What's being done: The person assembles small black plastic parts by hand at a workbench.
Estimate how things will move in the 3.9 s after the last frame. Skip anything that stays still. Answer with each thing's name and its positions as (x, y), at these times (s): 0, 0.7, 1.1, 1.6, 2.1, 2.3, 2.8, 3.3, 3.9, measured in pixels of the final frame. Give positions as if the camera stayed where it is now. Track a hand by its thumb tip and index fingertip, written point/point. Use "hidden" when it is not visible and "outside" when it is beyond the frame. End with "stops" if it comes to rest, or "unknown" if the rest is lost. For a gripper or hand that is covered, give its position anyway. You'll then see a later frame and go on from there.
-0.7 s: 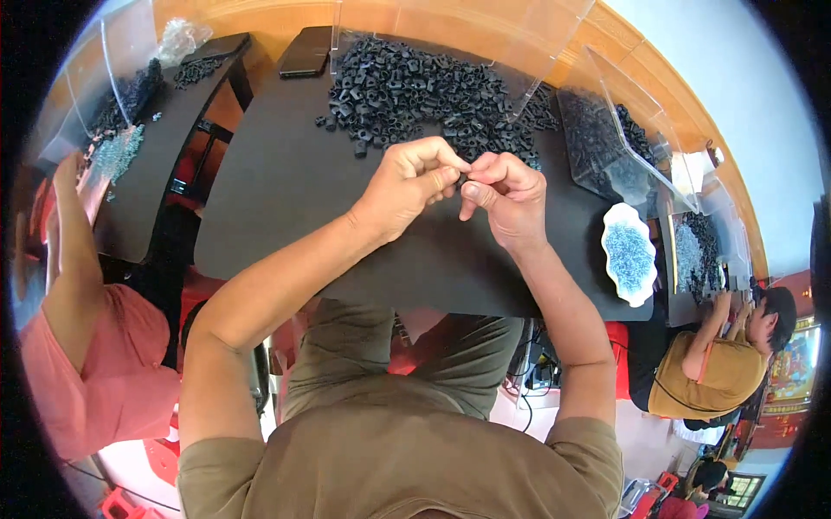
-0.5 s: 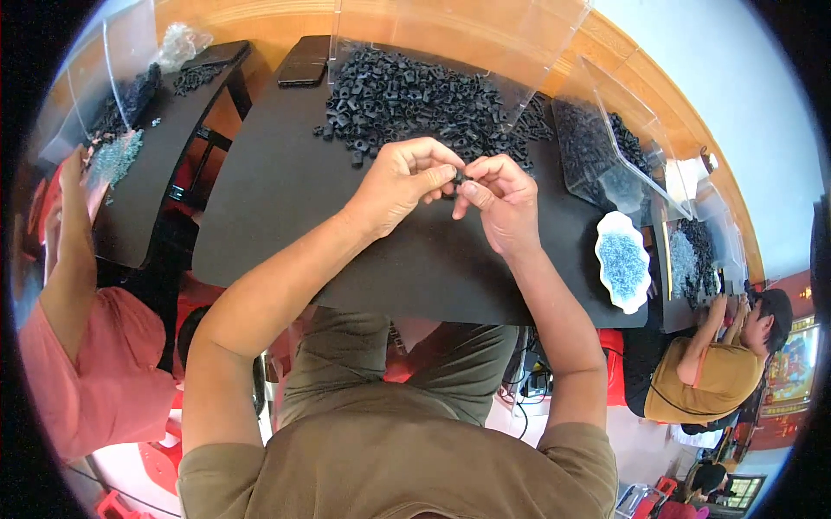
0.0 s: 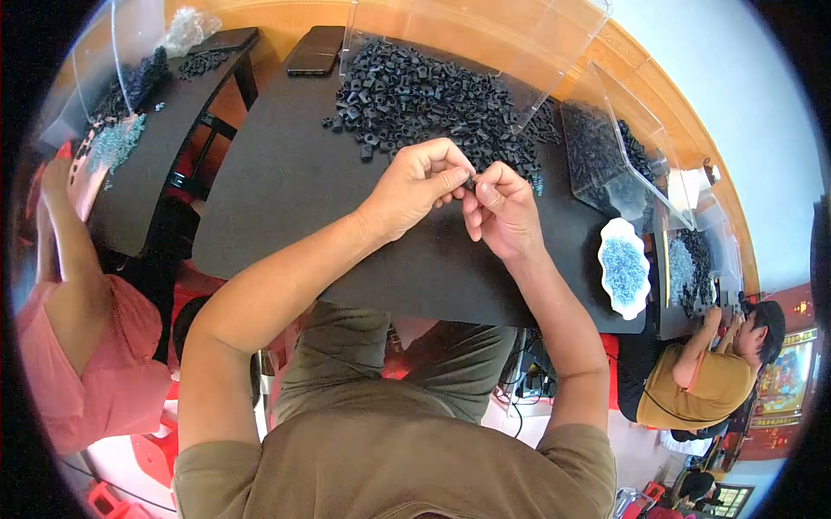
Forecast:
left hand: (468, 173)/(469, 177) (473, 175)/(474, 175) (474, 182)/(470, 183) (474, 186)/(471, 189) (465, 188)/(462, 174) (466, 199)/(463, 191) (462, 241)/(452, 233) stops
right hand: (484, 183)/(486, 191) (484, 186)/(490, 193) (481, 196)/(488, 201) (482, 195)/(491, 196) (557, 168)/(554, 156) (651, 150)/(650, 142) (526, 204)/(529, 202) (528, 222)/(538, 221) (489, 200)/(492, 189)

